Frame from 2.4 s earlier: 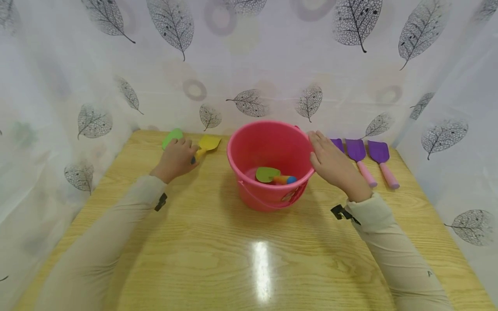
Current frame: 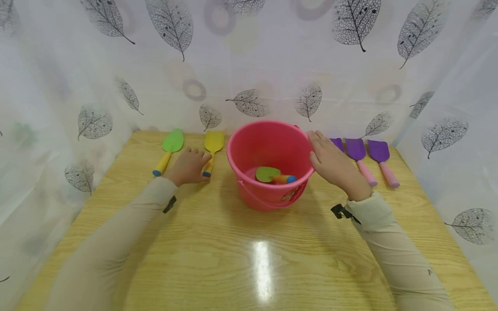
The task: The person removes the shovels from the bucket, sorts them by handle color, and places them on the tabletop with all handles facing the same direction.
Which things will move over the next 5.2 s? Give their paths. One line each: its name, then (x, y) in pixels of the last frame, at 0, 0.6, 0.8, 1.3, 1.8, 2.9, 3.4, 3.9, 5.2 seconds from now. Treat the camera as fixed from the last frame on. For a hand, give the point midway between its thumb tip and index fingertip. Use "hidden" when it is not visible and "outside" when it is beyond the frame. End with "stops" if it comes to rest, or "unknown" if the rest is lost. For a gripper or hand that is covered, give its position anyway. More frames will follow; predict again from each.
yellow toy shovel: (212, 153) (212, 142) stops
green toy shovel with yellow handle: (276, 177) (276, 177) (276, 177) (276, 177) (276, 177) (274, 181) (269, 178) (262, 171) (259, 163)
left hand: (208, 171) (203, 150) (206, 143) (235, 144) (276, 162) (290, 184) (283, 177) (275, 162) (261, 156)

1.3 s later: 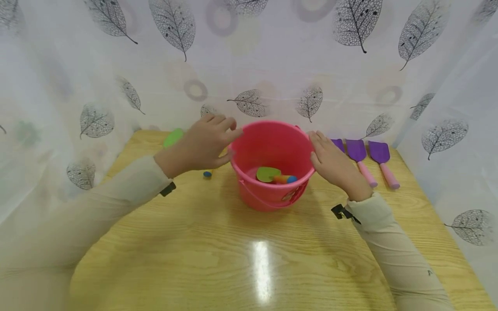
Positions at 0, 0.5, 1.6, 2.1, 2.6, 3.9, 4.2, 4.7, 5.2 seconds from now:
green toy shovel with yellow handle: (276, 177) (276, 177) (275, 181) (270, 178) (262, 171) (260, 163) (260, 159) (259, 153) (254, 148)
left hand: (236, 144) (277, 161) (291, 184) (284, 177) (276, 162) (262, 156) (261, 156) (257, 146) (248, 150)

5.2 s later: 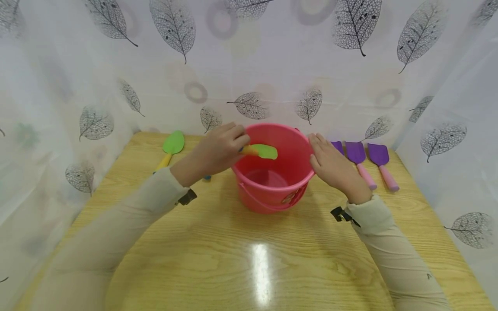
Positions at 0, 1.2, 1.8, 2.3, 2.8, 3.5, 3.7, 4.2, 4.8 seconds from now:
green toy shovel with yellow handle: (254, 150) (234, 138) (212, 128) (192, 129) (172, 133) (155, 139) (152, 140) (148, 143) (143, 147)
left hand: (248, 152) (216, 143) (194, 137) (175, 143) (156, 147) (141, 152) (139, 152) (135, 154) (132, 156)

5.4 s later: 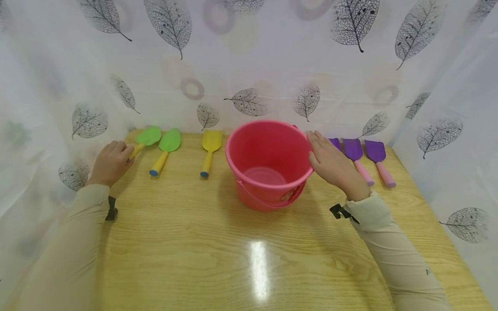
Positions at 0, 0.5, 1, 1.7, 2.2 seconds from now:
left hand: (129, 156) (130, 156) (130, 157) (132, 162) (132, 168)

